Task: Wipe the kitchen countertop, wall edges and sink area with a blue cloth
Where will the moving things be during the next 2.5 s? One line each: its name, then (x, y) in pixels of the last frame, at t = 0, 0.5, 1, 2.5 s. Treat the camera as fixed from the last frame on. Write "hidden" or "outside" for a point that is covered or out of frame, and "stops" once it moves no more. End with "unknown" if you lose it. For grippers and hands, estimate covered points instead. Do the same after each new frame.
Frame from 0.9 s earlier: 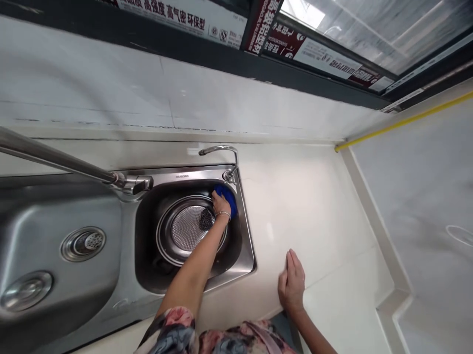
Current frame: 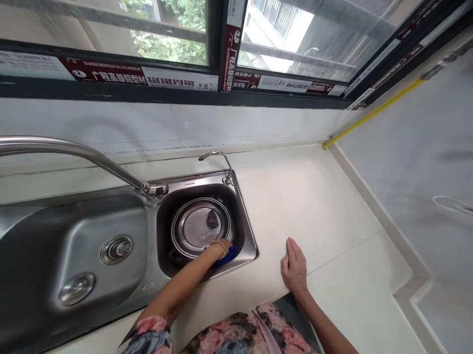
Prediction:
blue cloth: (226, 256) (234, 244) (241, 232) (192, 282)

